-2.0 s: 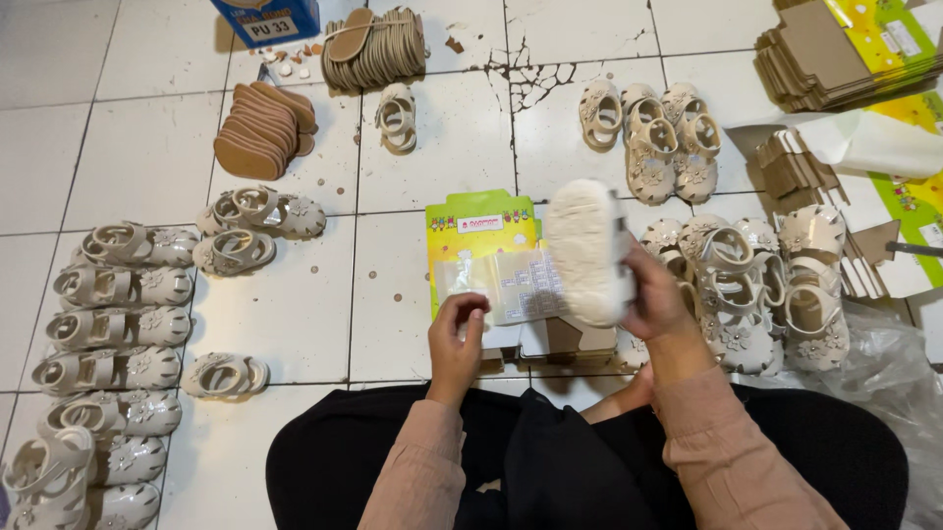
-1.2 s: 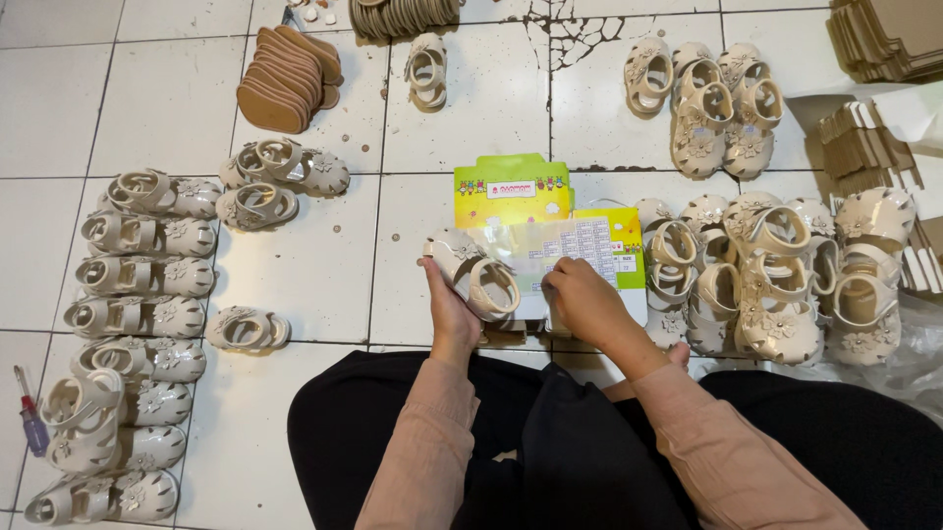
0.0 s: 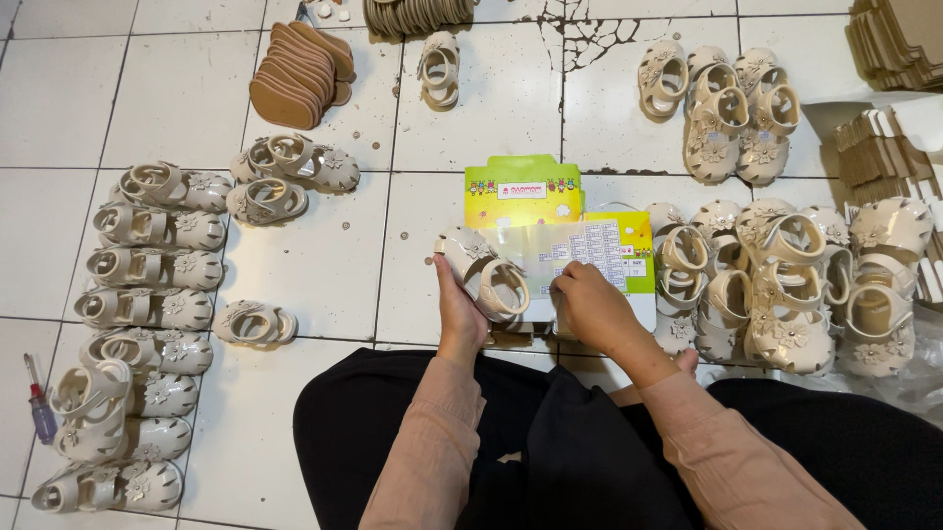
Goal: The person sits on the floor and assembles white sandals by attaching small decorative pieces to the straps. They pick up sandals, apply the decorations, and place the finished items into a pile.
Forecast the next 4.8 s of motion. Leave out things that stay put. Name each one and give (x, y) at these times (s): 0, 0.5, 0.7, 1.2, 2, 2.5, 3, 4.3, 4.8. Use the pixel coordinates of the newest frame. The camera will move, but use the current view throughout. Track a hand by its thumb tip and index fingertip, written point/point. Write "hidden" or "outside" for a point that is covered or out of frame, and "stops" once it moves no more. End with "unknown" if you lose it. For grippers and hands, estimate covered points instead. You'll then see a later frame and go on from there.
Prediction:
white flower sandal: (483, 275) (484, 275) (495, 279) (523, 291) (522, 293) (521, 291) (523, 295) (403, 287) (315, 325)
left hand: (434, 258)/(462, 241) (434, 258)/(463, 240) (447, 259)/(494, 244) (481, 263)/(527, 258) (483, 266)/(526, 261) (481, 264)/(528, 259) (481, 266)/(525, 265) (398, 264)/(403, 251) (261, 375)/(261, 366)
right hand: (563, 296)/(556, 290) (562, 299)/(558, 289) (573, 281)/(570, 266) (573, 280)/(553, 274) (544, 305)/(537, 302) (547, 304)/(532, 294) (556, 301)/(523, 298) (469, 303)/(461, 288) (350, 329)/(349, 317)

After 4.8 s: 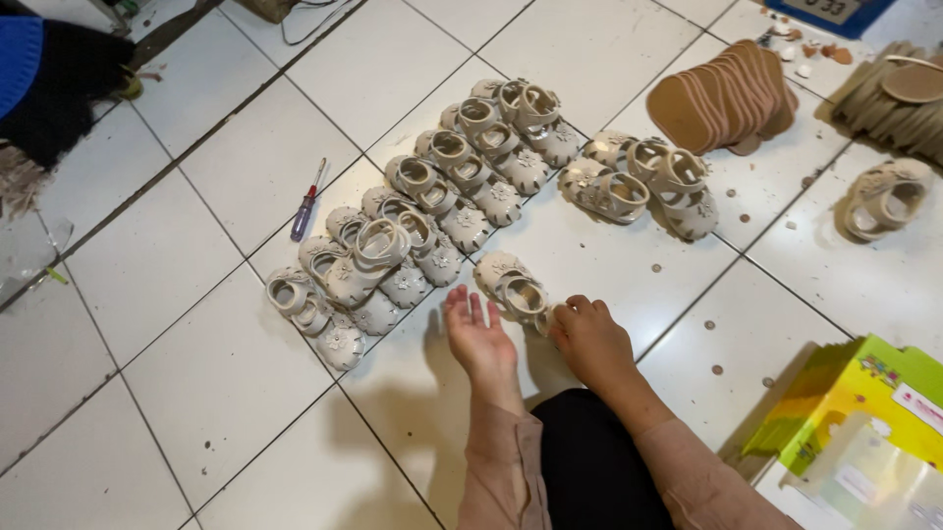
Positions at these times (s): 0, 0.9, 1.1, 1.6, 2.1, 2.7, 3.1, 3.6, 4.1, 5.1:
white flower sandal: (368, 261) (368, 261) (368, 261) (403, 223) (843, 439) (781, 393) (784, 423) (788, 418) (787, 422) (810, 450)
sheet of small stickers: (884, 486) (884, 486) (884, 486) (884, 486) (884, 486) (866, 471) (866, 464) (858, 462) (846, 458) (912, 494)
left hand: (452, 304)/(454, 295) (442, 282)/(419, 284) (392, 230)/(384, 256) (381, 212)/(360, 224) (810, 424)/(833, 439) (711, 365)/(728, 354) (737, 436)/(717, 370) (754, 447)/(724, 377) (755, 449)/(724, 377) (765, 489)/(745, 397)
right hand: (553, 333)/(558, 321) (541, 334)/(540, 299) (595, 370)/(595, 343) (827, 507)/(823, 480) outside (872, 503)/(877, 487) (800, 470)/(816, 461) (801, 474)/(817, 471) (797, 469)/(813, 472) (814, 482)/(799, 457)

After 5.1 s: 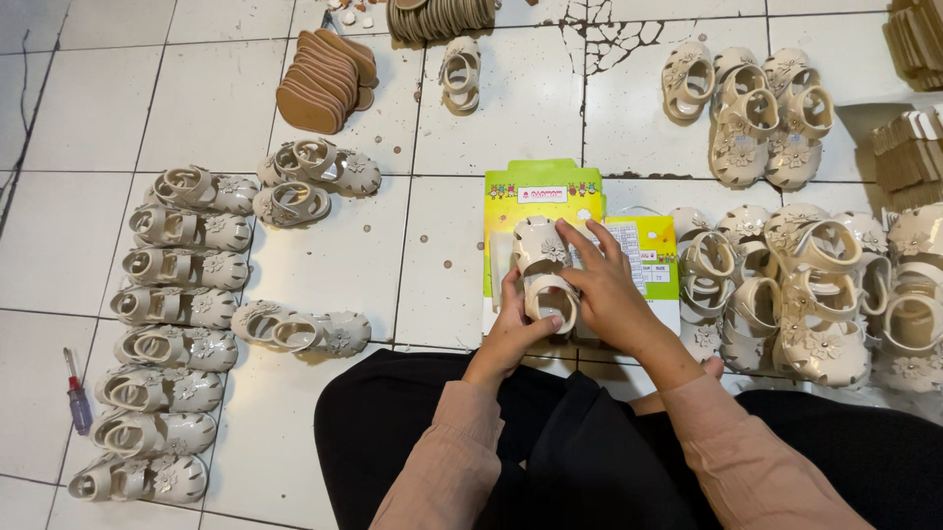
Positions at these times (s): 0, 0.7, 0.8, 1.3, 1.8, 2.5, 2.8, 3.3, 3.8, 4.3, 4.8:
white flower sandal: (545, 274) (545, 273) (543, 277) (547, 278) (547, 279) (477, 250) (414, 238) (361, 209) (355, 209) (335, 205) (335, 205)
left hand: (558, 319)/(522, 265) (557, 318)/(525, 266) (555, 318)/(524, 267) (541, 310)/(531, 265) (535, 306)/(531, 267) (486, 272)/(466, 248) (363, 269)/(374, 255) (366, 284)/(365, 274) (383, 273)/(378, 265) (361, 260)/(354, 252) (205, 419)/(156, 442)
right hand: (576, 288)/(557, 280) (574, 286)/(559, 277) (574, 291)/(557, 280) (572, 290)/(562, 287) (572, 289)/(559, 289) (529, 298)/(503, 272) (430, 244)/(429, 222) (378, 230)/(374, 215) (376, 228)/(370, 210) (419, 236)/(406, 203) (481, 302)/(472, 283)

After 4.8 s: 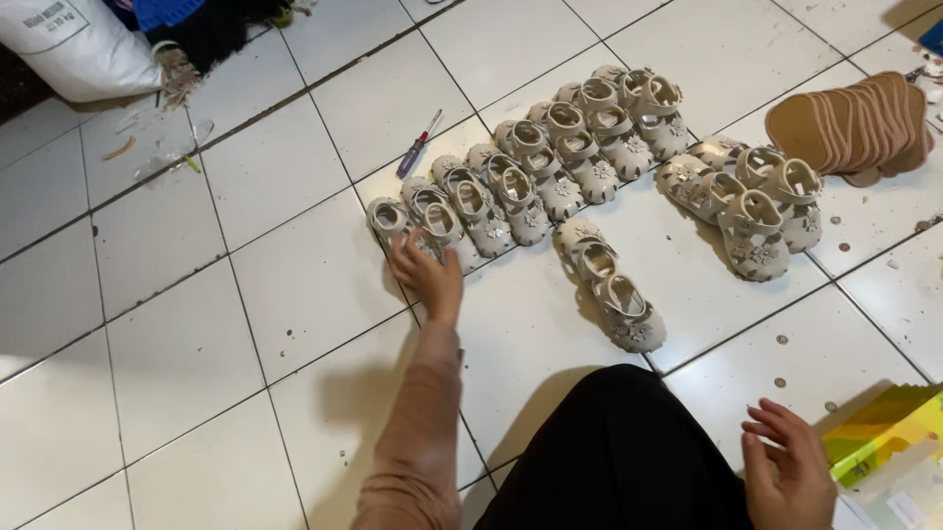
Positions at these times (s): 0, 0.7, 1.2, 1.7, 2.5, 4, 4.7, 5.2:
bunch of white sandals: (439, 228) (440, 231) (438, 230) (481, 238) outside outside outside outside
left hand: (450, 245)/(417, 226) (469, 212)/(453, 192) (452, 218)/(443, 199) (467, 232)/(463, 209) (797, 420)/(850, 410) outside outside outside
right hand: (746, 430)/(756, 408) (780, 480)/(783, 464) (752, 477)/(748, 463) outside/(817, 515) outside outside outside outside

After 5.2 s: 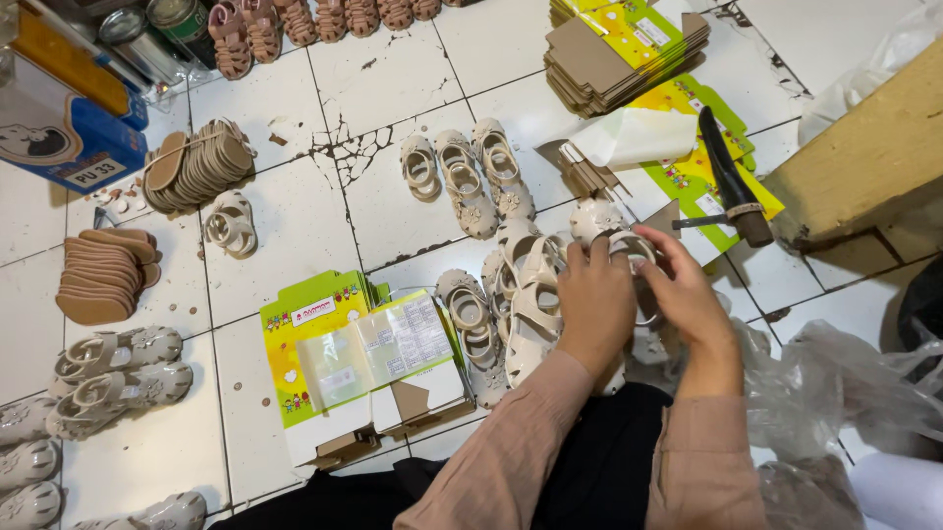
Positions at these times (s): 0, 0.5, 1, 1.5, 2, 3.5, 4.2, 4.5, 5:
white flower sandal: (533, 324) (536, 336) (477, 340) (302, 385) (333, 378) (362, 369) (391, 366) (387, 366) (381, 367)
white flower sandal: hidden (542, 256) (563, 254) (507, 273) stops
sheet of small stickers: (374, 350) (374, 350) (374, 350) (374, 350) (395, 335) (410, 340) (386, 341) stops
left hand: (631, 277)/(623, 266) (554, 355)/(499, 304) (472, 364)/(433, 320) (365, 398)/(260, 373) (371, 396)/(311, 365) (338, 376)/(388, 346) (365, 375)/(401, 353) unknown
right hand: (639, 268)/(637, 238) (590, 280)/(603, 237) (582, 275)/(603, 267) (557, 261)/(566, 232) (470, 298)/(465, 278) (441, 341)/(441, 323) (411, 374)/(392, 366) stops

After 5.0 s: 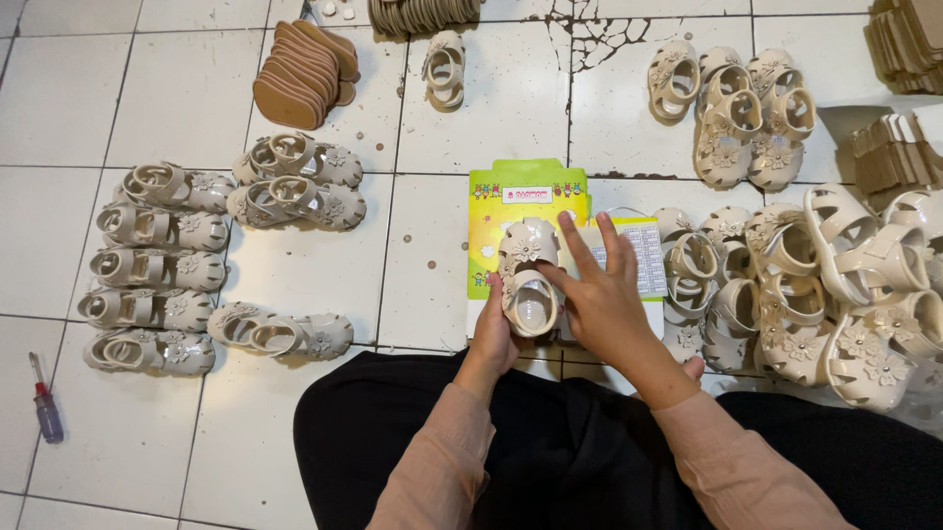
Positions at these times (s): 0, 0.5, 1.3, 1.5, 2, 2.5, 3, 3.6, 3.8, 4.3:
white flower sandal: (530, 277) (524, 286) (486, 209) (449, 167) (447, 152) (452, 126) (428, 144) (410, 129) stops
white flower sandal: (860, 246) (860, 246) (860, 246) hidden hidden hidden hidden hidden hidden (883, 233)
left hand: (493, 274)/(534, 269) (485, 274)/(538, 275) (416, 226)/(456, 223) (416, 226)/(435, 216) (438, 246)/(447, 235) (446, 249)/(454, 238) (446, 249)/(454, 237) (438, 242)/(447, 231) (425, 232)/(435, 225) (472, 257)/(473, 245)
right hand: (570, 296)/(542, 281) (549, 310)/(530, 304) (504, 221)/(512, 213) (471, 159)/(480, 151) (467, 143)/(472, 130) (468, 136)/(473, 105) (441, 135)/(441, 117) (440, 152)/(440, 121) (573, 223)/(573, 191) (828, 257)/(867, 247)

